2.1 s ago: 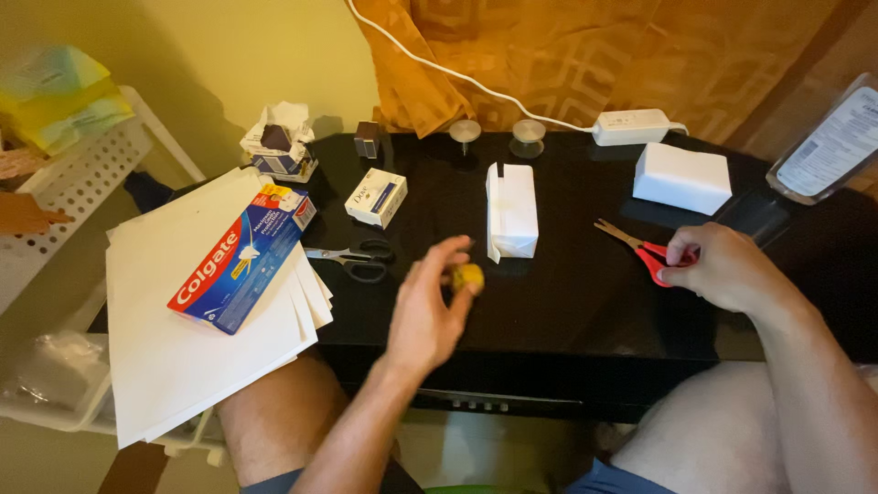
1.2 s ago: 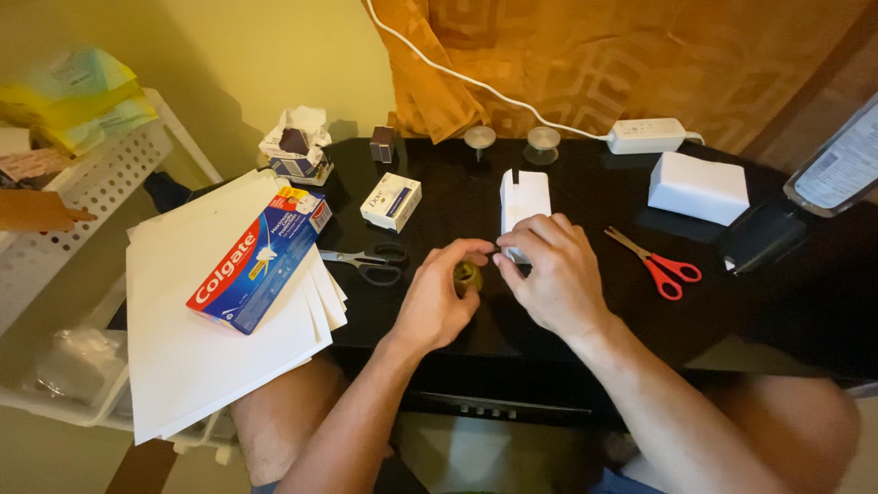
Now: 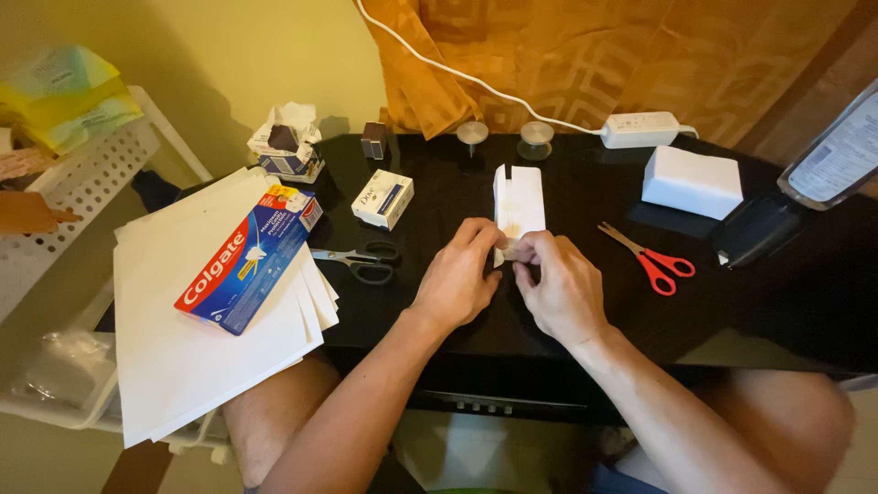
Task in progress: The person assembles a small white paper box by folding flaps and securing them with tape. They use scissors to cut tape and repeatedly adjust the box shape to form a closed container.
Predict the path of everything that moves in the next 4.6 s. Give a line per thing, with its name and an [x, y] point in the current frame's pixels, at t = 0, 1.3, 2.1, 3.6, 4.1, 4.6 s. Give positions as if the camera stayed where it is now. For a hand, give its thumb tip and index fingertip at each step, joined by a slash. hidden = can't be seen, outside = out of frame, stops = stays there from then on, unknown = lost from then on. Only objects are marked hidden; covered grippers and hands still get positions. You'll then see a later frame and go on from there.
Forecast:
white paper-wrapped box: [520, 210] [519, 220] [504, 219] stops
left hand: [497, 279]/[502, 244] [493, 282]/[490, 260] [500, 287]/[495, 267] [494, 302]/[499, 271] [493, 301]/[502, 269] [494, 305]/[508, 272]
right hand: [516, 266]/[525, 248] [542, 286]/[549, 248] [528, 263]/[531, 222] [510, 263]/[519, 223] stops

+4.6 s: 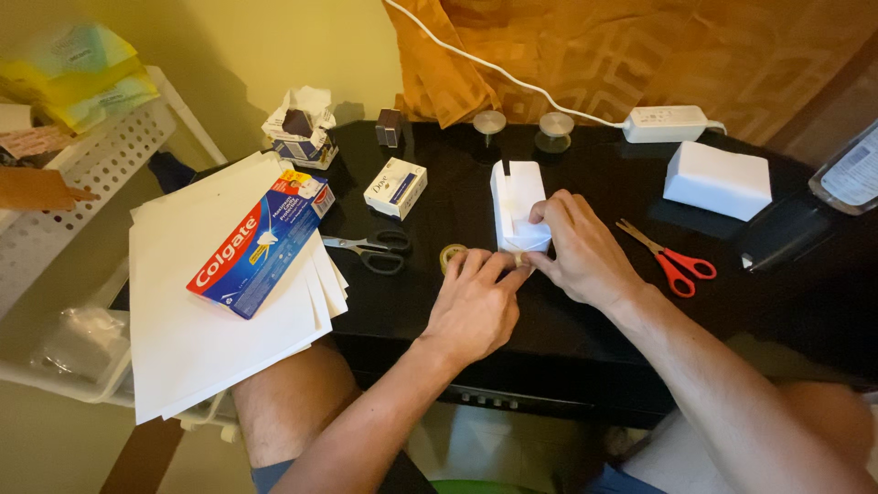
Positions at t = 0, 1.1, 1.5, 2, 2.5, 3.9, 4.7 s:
red-handled scissors: [667, 257] [667, 257] [667, 257] [664, 255] [645, 279] [584, 290] [672, 265]
left hand: [509, 299]/[525, 266] [510, 305]/[518, 269] [510, 307]/[517, 268] [507, 307]/[516, 267] [511, 270]/[531, 239] [525, 267]/[541, 224] [516, 265]/[542, 227]
right hand: [527, 259]/[536, 221] [526, 261]/[538, 222] [531, 270]/[542, 222] [656, 266]/[688, 226] [646, 286]/[665, 257] [591, 287]/[598, 265] [678, 263]/[695, 240]

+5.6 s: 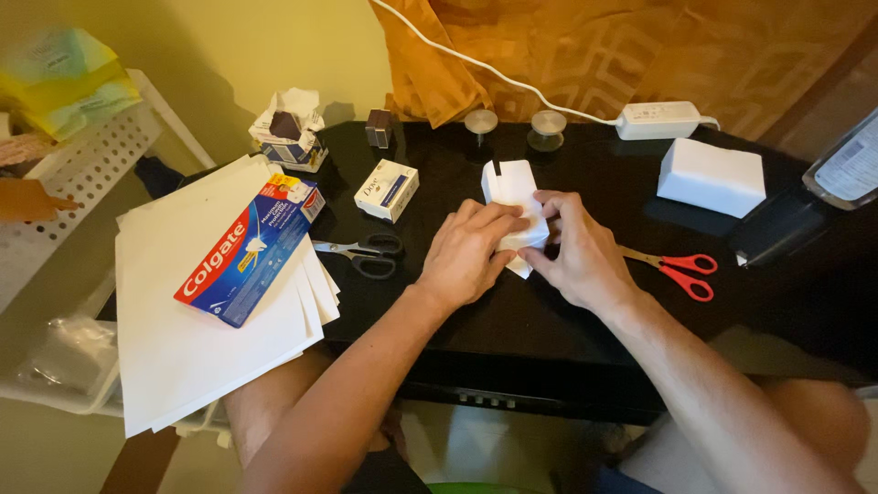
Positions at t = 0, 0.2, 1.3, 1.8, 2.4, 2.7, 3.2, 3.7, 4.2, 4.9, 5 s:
white paper-wrapped box: [514, 206] [514, 206] [518, 252] [521, 253] [529, 263] [531, 274] [529, 272] [524, 270] [526, 263] [535, 255] [539, 255]
left hand: [510, 260]/[524, 225] [512, 257]/[527, 221] [517, 314]/[519, 245] [503, 305]/[522, 244] [517, 368]/[515, 326] [514, 361]/[524, 344] [520, 340]/[517, 330] [525, 312]/[522, 297] [528, 289]/[527, 276] [538, 305]/[516, 230] [538, 301]/[522, 229]
right hand: [521, 253]/[548, 213] [523, 252]/[549, 215] [521, 310]/[549, 258] [526, 308]/[550, 254] [525, 312]/[560, 259] [530, 325]/[564, 273] [533, 323]/[562, 262] [550, 332]/[555, 252] [539, 306]/[557, 236] [546, 268]/[575, 220] [549, 266]/[577, 217]

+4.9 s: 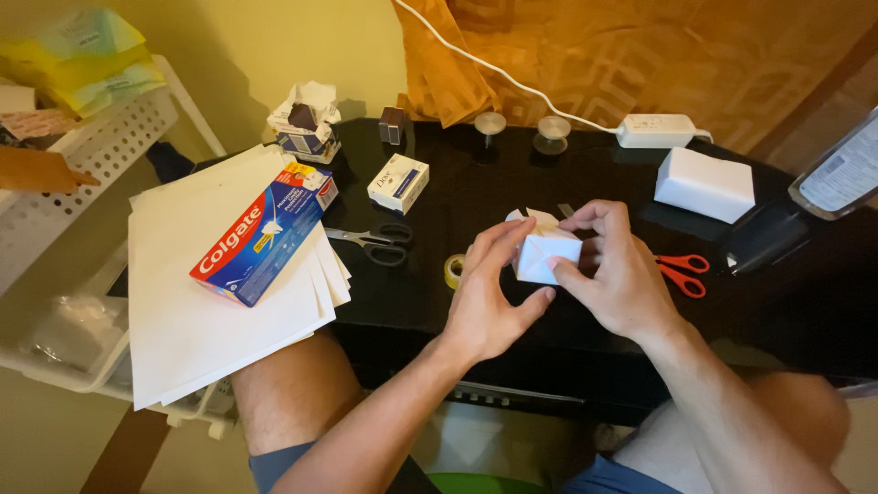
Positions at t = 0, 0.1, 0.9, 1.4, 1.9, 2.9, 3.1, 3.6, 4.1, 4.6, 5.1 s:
left hand: [545, 297]/[529, 225] [545, 293]/[535, 224] [552, 295]/[561, 267] [547, 293]/[554, 270] [548, 294]/[550, 269] [545, 282]/[534, 251] [545, 280]/[534, 248] [528, 280]/[542, 257] [531, 273]/[549, 255] stops
right hand: [553, 263]/[582, 219] [556, 261]/[584, 217] [572, 252]/[606, 210] [588, 274]/[591, 264] [564, 268]/[572, 256] [563, 249]/[570, 224] [565, 247]/[569, 223] [559, 246]/[565, 204] [576, 245]/[578, 242] [565, 239]/[570, 241] [559, 238]/[566, 235]

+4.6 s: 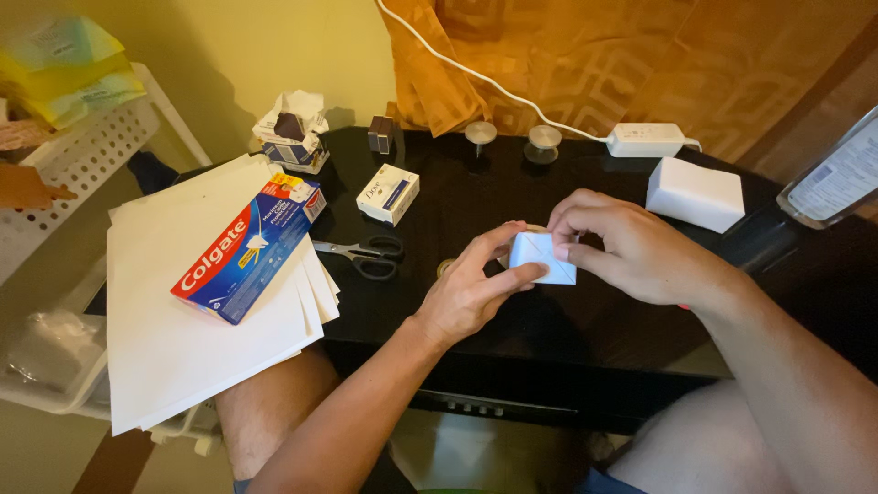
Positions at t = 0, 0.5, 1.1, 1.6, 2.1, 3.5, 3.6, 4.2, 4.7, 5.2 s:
white paper-wrapped box: [542, 257] [542, 254] [543, 254] [540, 254] [542, 252] [535, 230] [531, 228] [554, 222] [547, 226] [548, 233]
left hand: [524, 284]/[543, 270] [525, 286]/[543, 269] [527, 287]/[542, 270] [526, 285]/[543, 268] [531, 284]/[544, 266] [521, 280]/[548, 274] [526, 280]/[554, 276] [506, 257]/[486, 214] [503, 233]/[460, 197] [604, 346]/[578, 271]
right hand: [557, 252]/[562, 253] [551, 251]/[558, 248] [553, 251]/[563, 244] [551, 260]/[564, 251] [545, 249]/[552, 221] [561, 252]/[586, 206] [557, 259]/[572, 218] [593, 239]/[590, 210] [594, 238]/[580, 216] [590, 238]/[580, 222]

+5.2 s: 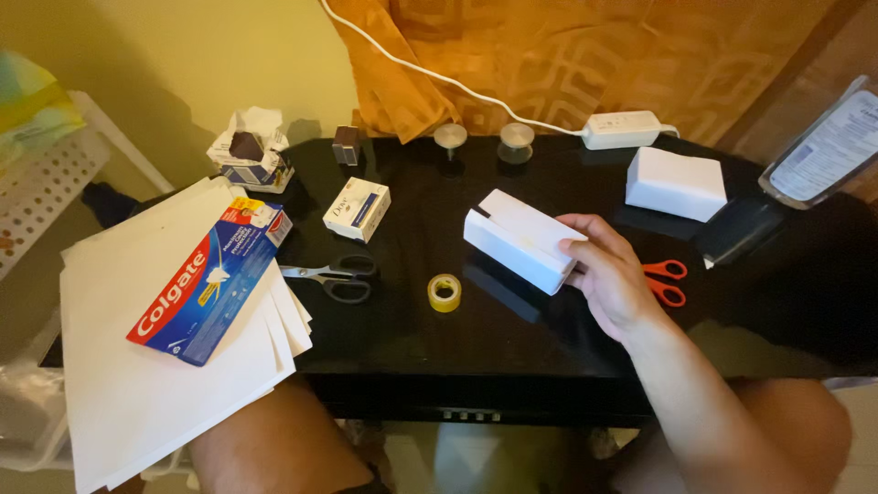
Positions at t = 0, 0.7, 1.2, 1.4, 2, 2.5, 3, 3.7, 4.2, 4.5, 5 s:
white paper-wrapped box: [524, 240] [531, 261] [536, 255] [537, 258] [536, 252] [531, 242] [531, 237] [540, 256] [545, 265] stops
left hand: [582, 374]/[544, 301] [493, 311]/[492, 216] [448, 285]/[472, 222] [433, 271]/[455, 222] [504, 279]/[494, 266] [493, 270]/[491, 262] [496, 267]/[490, 260] [488, 277]/[509, 232] [507, 309]/[527, 237] [513, 309]/[529, 240] [523, 309]/[528, 240]
right hand: [568, 243]/[556, 225] [565, 226]/[538, 209] [540, 205]/[521, 199] [530, 208]/[514, 203] [540, 206]/[530, 197] [545, 197]/[538, 189] [552, 194]/[544, 187] [586, 249]/[575, 194] [571, 308]/[570, 213] [565, 311]/[566, 217] [561, 312]/[560, 221]

